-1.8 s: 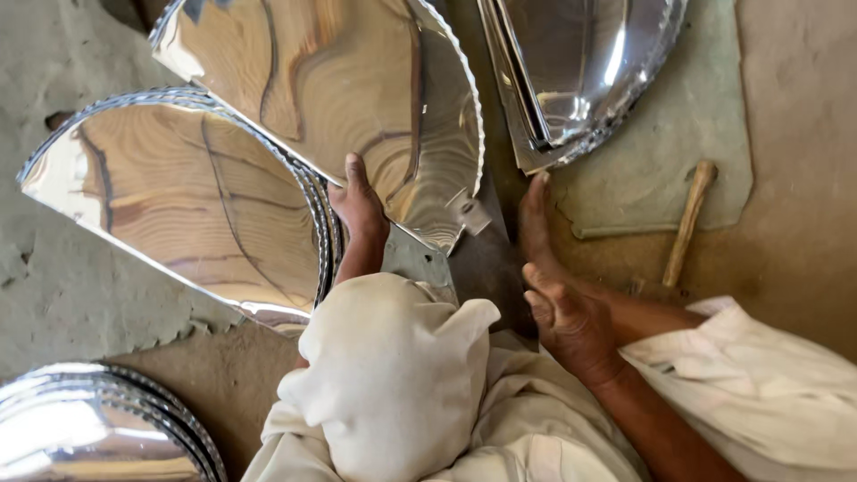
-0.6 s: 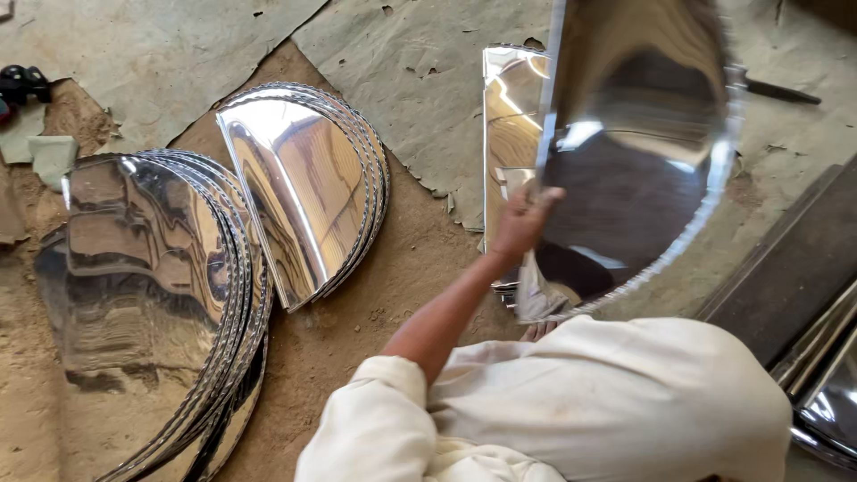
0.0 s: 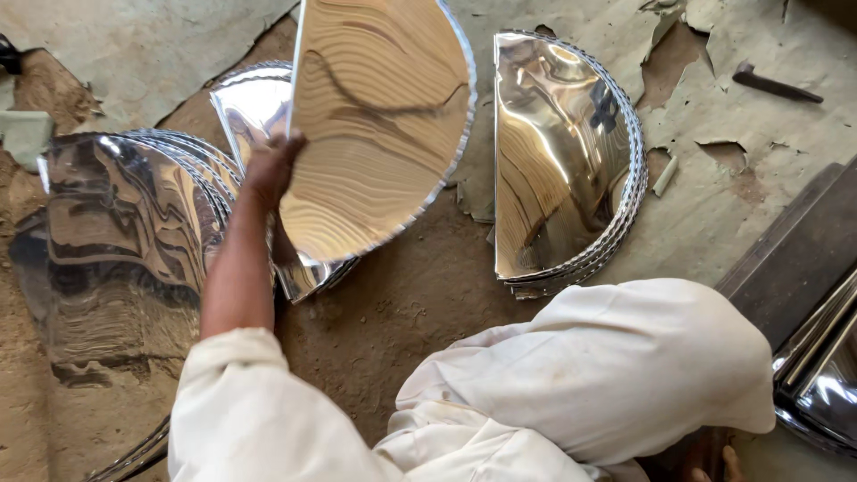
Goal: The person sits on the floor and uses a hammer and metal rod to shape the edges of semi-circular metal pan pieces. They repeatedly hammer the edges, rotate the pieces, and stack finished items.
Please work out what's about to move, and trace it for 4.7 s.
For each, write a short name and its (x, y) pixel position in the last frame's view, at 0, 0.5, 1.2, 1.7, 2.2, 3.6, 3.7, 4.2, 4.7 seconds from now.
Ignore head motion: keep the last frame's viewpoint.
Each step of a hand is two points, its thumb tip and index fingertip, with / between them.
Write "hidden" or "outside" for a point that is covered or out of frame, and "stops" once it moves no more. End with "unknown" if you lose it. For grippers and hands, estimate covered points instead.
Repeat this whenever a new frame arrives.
metal hammer with dark handle: hidden (708, 473) (661, 445) (670, 435) (768, 451) (848, 301) outside outside (827, 303)
shiny semicircular metal sheet: (560, 154) (560, 154) (661, 143) outside outside outside outside outside outside
left hand: (305, 135)/(300, 142) (489, 211)/(477, 203) (502, 174)/(490, 182) (524, 151)/(528, 144) (616, 216)/(597, 198) (579, 214)/(550, 195) (581, 214)/(551, 200) (592, 205)/(557, 212) (593, 237)/(585, 234)
right hand: (693, 422)/(714, 438) (683, 465)/outside (643, 481)/outside (660, 470)/(657, 476) outside (809, 341)/(837, 332) (829, 324)/outside outside (796, 348)/(827, 334)

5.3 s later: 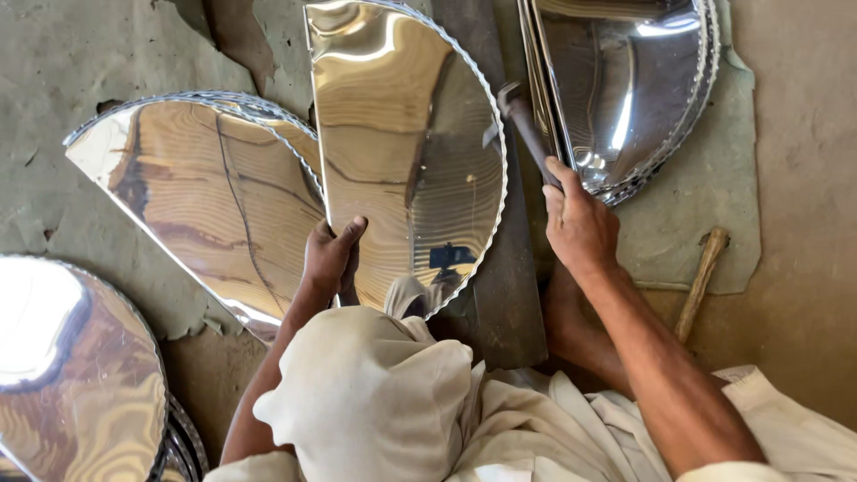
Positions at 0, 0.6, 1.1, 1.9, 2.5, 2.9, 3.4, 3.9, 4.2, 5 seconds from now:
metal hammer with dark handle: (530, 137) (548, 161) (557, 202) (527, 263) (505, 310) (536, 308) (571, 306) (560, 296) (532, 298) (568, 243)
shiny semicircular metal sheet: (406, 161) (404, 143) (405, 118) (430, 114) (448, 83) (216, 177) (66, 391) (62, 367) stops
shiny semicircular metal sheet: (208, 201) (208, 201) (208, 201) (208, 201) (208, 201) (208, 201) (208, 201) (236, 215) (197, 217) (404, 203)
left hand: (359, 219)/(356, 230) (372, 198)/(367, 207) (386, 178)/(381, 180) (399, 142)/(383, 147) (415, 141)/(409, 136) (194, 242)/(180, 228) (87, 475)/outside (224, 250)/(232, 261) (184, 247)/(189, 241) (325, 222)/(301, 208)
right hand: (544, 194)/(552, 165) (560, 222)/(570, 195) (566, 265)/(577, 239) (551, 320)/(557, 294) (550, 379)/(546, 352) (556, 292)/(567, 268) (566, 324)/(578, 283) (564, 338)/(578, 314) (547, 339)/(559, 316) (564, 315)/(592, 283)

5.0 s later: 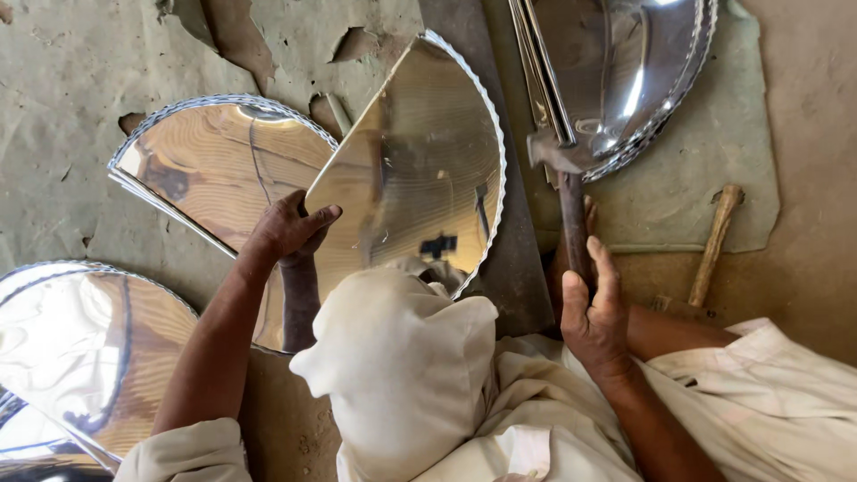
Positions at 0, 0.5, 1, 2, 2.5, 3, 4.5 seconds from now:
metal hammer with dark handle: (570, 208) (551, 152) (526, 99) (514, 33) (521, 92) (537, 105) (535, 236)
shiny semicircular metal sheet: (408, 187) (414, 185) (417, 195) (400, 156) (396, 146) (396, 131) (381, 110)
left hand: (334, 212)/(312, 201) (340, 212)/(322, 213) (345, 214)/(326, 221) (347, 201)/(344, 216) (359, 198)/(354, 211) (362, 183)/(362, 193) (371, 148)/(367, 150)
right hand: (571, 280)/(597, 245) (558, 212)/(570, 185) (539, 156)/(547, 126) (537, 101)/(545, 62) (534, 147)/(544, 125) (550, 167)/(555, 139) (559, 289)/(566, 262)

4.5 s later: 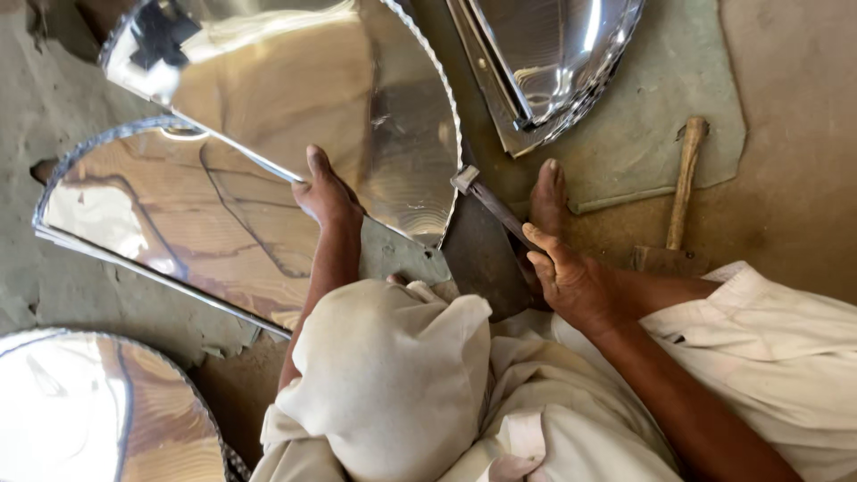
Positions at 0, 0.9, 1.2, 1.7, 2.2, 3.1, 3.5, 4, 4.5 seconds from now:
metal hammer with dark handle: (498, 212) (539, 282) (543, 268) (550, 247) (556, 252) (560, 209) (539, 204) (493, 143) (448, 65)
shiny semicircular metal sheet: (308, 107) (280, 74) (136, 283) (92, 447) (89, 431) stops
shiny semicircular metal sheet with rolled edge: (181, 221) (181, 221) (181, 221) (181, 221) (201, 243) (261, 181) (331, 204) (342, 192) (339, 192)
left hand: (311, 148)/(309, 150) (272, 146)/(273, 150) (106, 353)/(114, 336) (184, 447)/(121, 462) (229, 271)/(239, 286) (170, 236)/(155, 234) (244, 195)/(233, 207) (254, 196)/(243, 214) (259, 199)/(250, 213)
right hand: (531, 262)/(534, 233) (583, 321)/(571, 299) (550, 260)/(550, 235) (556, 269)/(555, 229) (560, 277)/(562, 237) (558, 268)/(568, 239) (548, 268)/(572, 225) (509, 205)/(515, 170) (477, 114)/(478, 80)

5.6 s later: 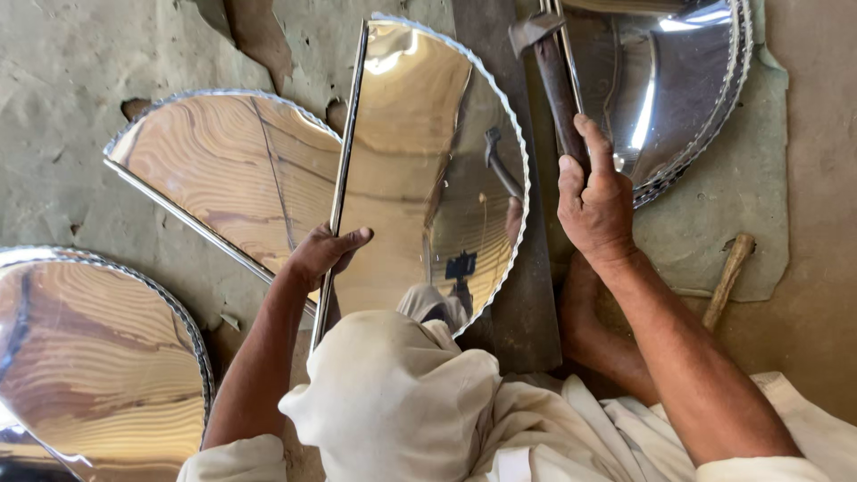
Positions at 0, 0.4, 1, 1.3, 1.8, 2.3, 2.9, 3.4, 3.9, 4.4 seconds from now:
metal hammer with dark handle: (553, 83) (544, 123) (541, 145) (557, 153) (574, 177) (576, 195) (543, 269) (523, 304) (555, 297) (572, 297)
shiny semicircular metal sheet with rolled edge: (428, 181) (430, 170) (417, 162) (412, 151) (402, 144) (393, 124) (400, 128) (404, 125) (309, 156) (54, 398)
left hand: (368, 233)/(340, 253) (365, 225)/(351, 253) (375, 213)/(370, 238) (378, 207)/(379, 225) (382, 187)/(382, 207) (381, 174)/(383, 192) (377, 176)/(381, 195) (374, 173)/(381, 192) (307, 196)/(322, 224) (87, 429)/(62, 437)
right hand: (567, 163)/(582, 124) (553, 180)/(566, 150) (559, 203)/(570, 173) (575, 208)/(589, 180) (577, 237)/(590, 211) (580, 261)/(593, 234) (565, 320)/(577, 295) (555, 362)/(557, 331) (575, 353)/(577, 333) (575, 323)/(585, 294)

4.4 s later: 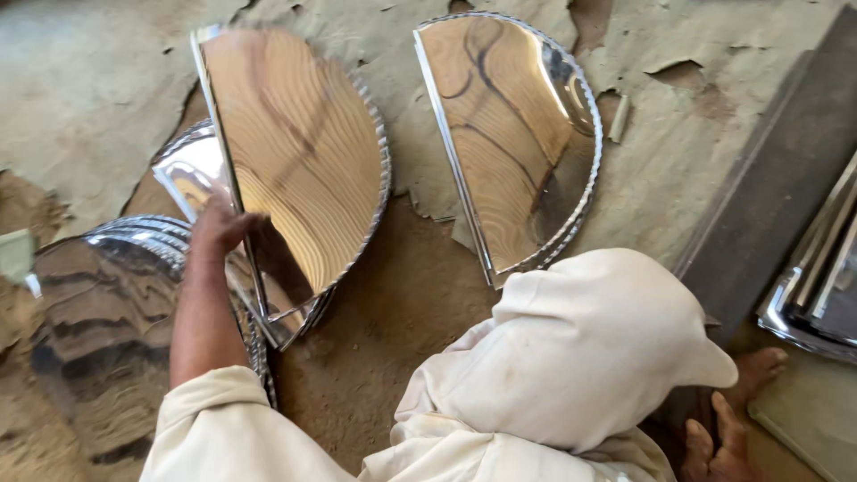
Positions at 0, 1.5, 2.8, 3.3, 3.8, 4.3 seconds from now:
metal hammer with dark handle: (702, 395) (673, 377) (764, 404) (812, 320) (822, 249) (834, 171)
shiny semicircular metal sheet with rolled edge: (297, 163) (334, 155) stops
shiny semicircular metal sheet with rolled edge: (509, 145) (505, 149) (663, 231) (641, 226) stops
left hand: (276, 203)/(255, 196) (441, 159)/(449, 171) (555, 169)/(518, 172) (537, 172)/(503, 176) (531, 177)/(502, 180) (535, 179)/(498, 187)
right hand: (689, 419)/(718, 402) (661, 419)/(682, 398) (706, 443)/(756, 447) (770, 374)/(815, 365) (789, 303)/(827, 286) (811, 225)/(844, 201)

